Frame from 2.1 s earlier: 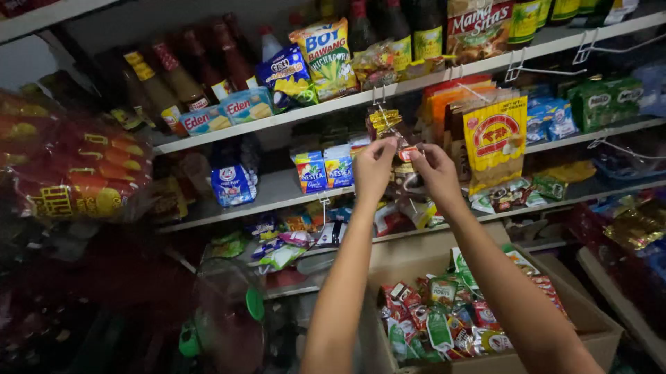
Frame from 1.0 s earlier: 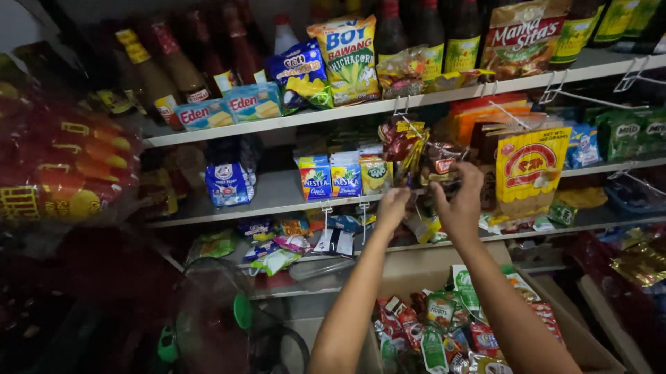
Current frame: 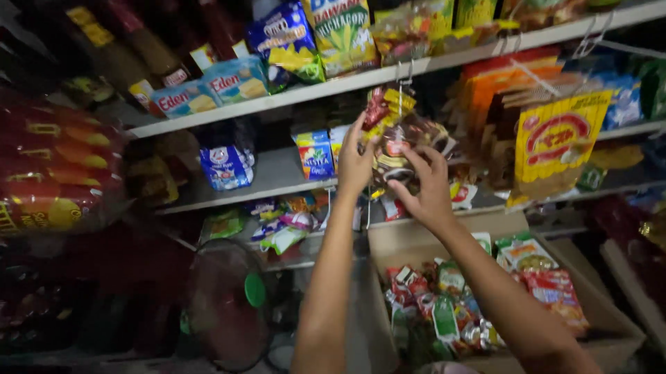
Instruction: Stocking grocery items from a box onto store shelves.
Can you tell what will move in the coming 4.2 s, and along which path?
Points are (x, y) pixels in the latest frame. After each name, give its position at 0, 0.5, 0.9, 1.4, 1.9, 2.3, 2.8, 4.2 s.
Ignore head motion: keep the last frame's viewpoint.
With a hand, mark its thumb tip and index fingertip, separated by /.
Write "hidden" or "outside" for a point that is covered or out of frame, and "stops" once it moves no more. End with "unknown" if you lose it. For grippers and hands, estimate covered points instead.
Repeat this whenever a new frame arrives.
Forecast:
red Crispy Fry packet: (554, 297) (554, 297) (554, 297) (554, 297) (554, 297) (554, 297) (538, 299) outside
left hand: (378, 140)/(363, 113) (389, 193)/(385, 177) (457, 268)/(460, 264) (452, 327)/(452, 324) (461, 336)/(456, 334) (495, 327)/(494, 318) (540, 309)/(533, 305) outside
right hand: (391, 186)/(410, 151) (423, 216)/(431, 196) (459, 275)/(459, 266) (519, 306)/(520, 282) (507, 333)/(509, 327) (491, 334)/(484, 319) (550, 305)/(550, 299) outside

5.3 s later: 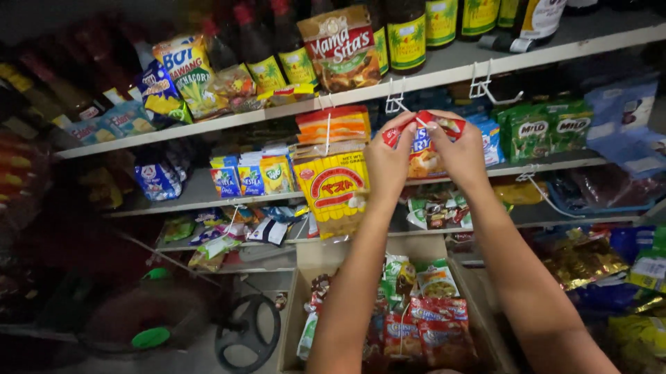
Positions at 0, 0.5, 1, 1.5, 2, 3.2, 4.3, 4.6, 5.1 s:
red Crispy Fry packet: (423, 145) (433, 139) (436, 137) (433, 135) (433, 135) (433, 135) hidden hidden hidden
red Crispy Fry packet: (445, 341) (445, 341) (445, 341) (445, 341) (447, 310) (449, 163) (424, 125) (436, 131) (436, 131)
red Crispy Fry packet: (402, 341) (402, 341) (402, 341) (402, 341) (402, 341) (402, 341) (402, 341) (402, 341) (413, 309)
left hand: (414, 127)/(411, 115) (418, 121)/(417, 114) (420, 121)/(417, 120) (430, 196)/(424, 190) (442, 323)/(431, 316) (444, 133)/(439, 134) (406, 133)/(405, 132) (431, 194)/(430, 190) (419, 330)/(418, 321)
right hand: (430, 125)/(427, 120) (427, 122)/(429, 112) (439, 119)/(439, 117) (458, 196)/(458, 193) (452, 310)/(458, 295) (466, 128)/(462, 121) (445, 129)/(446, 131) (443, 197)/(442, 194) (434, 330)/(431, 313)

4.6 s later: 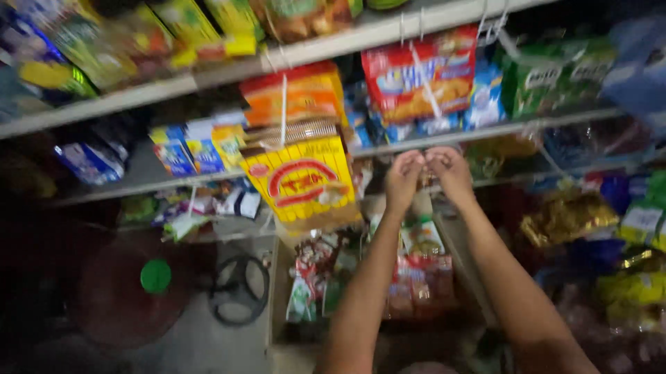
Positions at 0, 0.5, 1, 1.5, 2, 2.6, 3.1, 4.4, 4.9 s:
red Crispy Fry packet: (401, 295) (398, 270) (394, 277) (410, 290) (421, 285) (520, 316) (439, 140) hidden hidden
red Crispy Fry packet: hidden (425, 262) (425, 262) (425, 262) (425, 262) (425, 262) (425, 262) (404, 272) (415, 310)
left hand: (417, 157)/(416, 151) (405, 289)/(404, 280) (394, 296)/(393, 291) (370, 267)/(363, 254) (417, 243)/(413, 232) (465, 156)/(463, 150) (416, 117)/(409, 121) (398, 287)/(395, 277) (410, 299)/(410, 291)
right hand: (430, 158)/(429, 154) (419, 287)/(416, 270) (404, 286)/(405, 278) (419, 295)/(418, 291) (453, 244)/(456, 238) (508, 151)/(509, 144) (462, 108)/(460, 107) (412, 289)/(415, 279) (426, 293)/(422, 284)

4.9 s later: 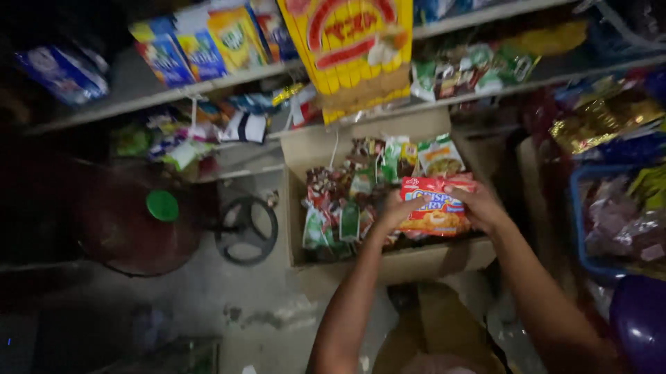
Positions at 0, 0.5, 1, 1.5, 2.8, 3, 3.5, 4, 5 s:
red Crispy Fry packet: (435, 206) (619, 65) outside outside hidden hidden outside outside hidden
red Crispy Fry packet: (453, 196) (453, 196) (453, 196) (453, 196) (403, 230) (407, 220) (494, 122) outside outside
left hand: (428, 199)/(427, 194) (537, 15)/(528, 14) outside (437, 28)/(434, 24) (394, 217)/(386, 212) (394, 214)/(394, 208) (491, 110)/(485, 98) outside (451, 47)/(450, 38)
right hand: (447, 187)/(441, 181) (567, 16)/(559, 12) outside (483, 20)/(481, 13) (424, 250)/(413, 235) (427, 228)/(422, 214) (517, 121)/(517, 106) outside (452, 52)/(451, 45)

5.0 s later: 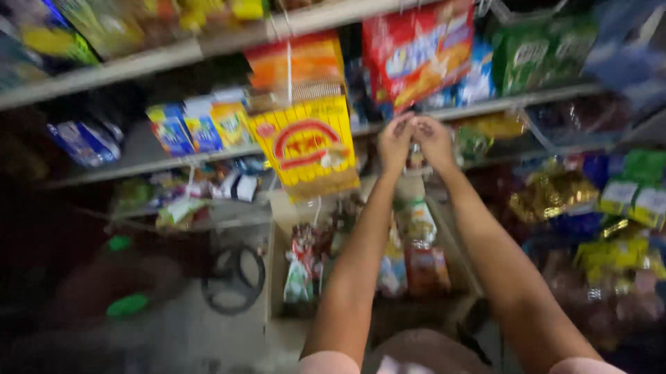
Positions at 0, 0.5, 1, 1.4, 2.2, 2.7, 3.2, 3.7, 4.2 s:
red Crispy Fry packet: (427, 270) (427, 270) (411, 264) (395, 254) (457, 149) (444, 104) (413, 64) hidden hidden
red Crispy Fry packet: hidden hidden (428, 274) (428, 274) (428, 274) (428, 274) (428, 274) (428, 274) (428, 257)
left hand: (412, 123)/(412, 115) (402, 249)/(401, 242) (400, 267)/(392, 259) (383, 247)/(381, 238) (443, 123)/(437, 113) (425, 65)/(423, 62) (400, 88)/(392, 86) (419, 202)/(418, 195) (401, 268)/(396, 256)
right hand: (413, 126)/(413, 121) (400, 253)/(400, 243) (413, 264)/(419, 258) (396, 254)/(396, 244) (469, 118)/(467, 113) (453, 68)/(452, 66) (432, 71)/(434, 71) (423, 196)/(420, 191) (425, 259)/(443, 240)

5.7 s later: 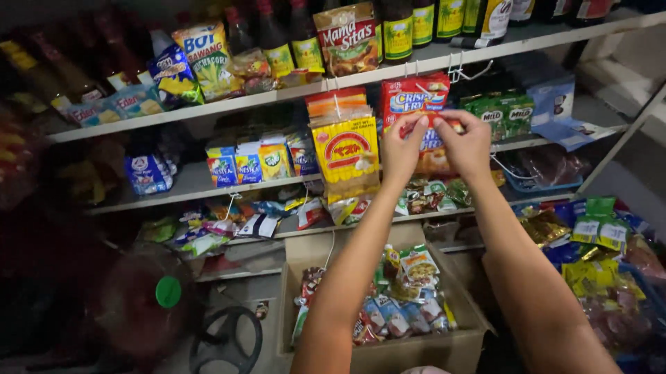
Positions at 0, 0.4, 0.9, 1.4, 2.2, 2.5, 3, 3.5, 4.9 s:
red Crispy Fry packet: (435, 145) (425, 81) (422, 62) (416, 80) (211, 95) stops
white wire display hook: (460, 72) (460, 72) (460, 72) (462, 62) (274, 98) (268, 102) hidden hidden (255, 90)
yellow patis sachet: (448, 315) (448, 315) (448, 315) (448, 315) (448, 315) (448, 315) (448, 315) (422, 288) (259, 197)
left hand: (425, 119)/(423, 121) (420, 87)/(416, 89) (407, 96)/(403, 98) (397, 119)/(391, 128) (341, 223)/(345, 220) (319, 231)/(323, 220) (370, 266)/(369, 258) (417, 295)/(416, 293) (267, 175)/(272, 172)
right hand: (436, 121)/(440, 117) (432, 93)/(433, 89) (424, 96)/(427, 92) (476, 61)/(468, 68) (281, 86)/(285, 93) (276, 98)/(278, 103) (332, 239)/(333, 240) (422, 283)/(426, 282) (275, 167)/(275, 163)

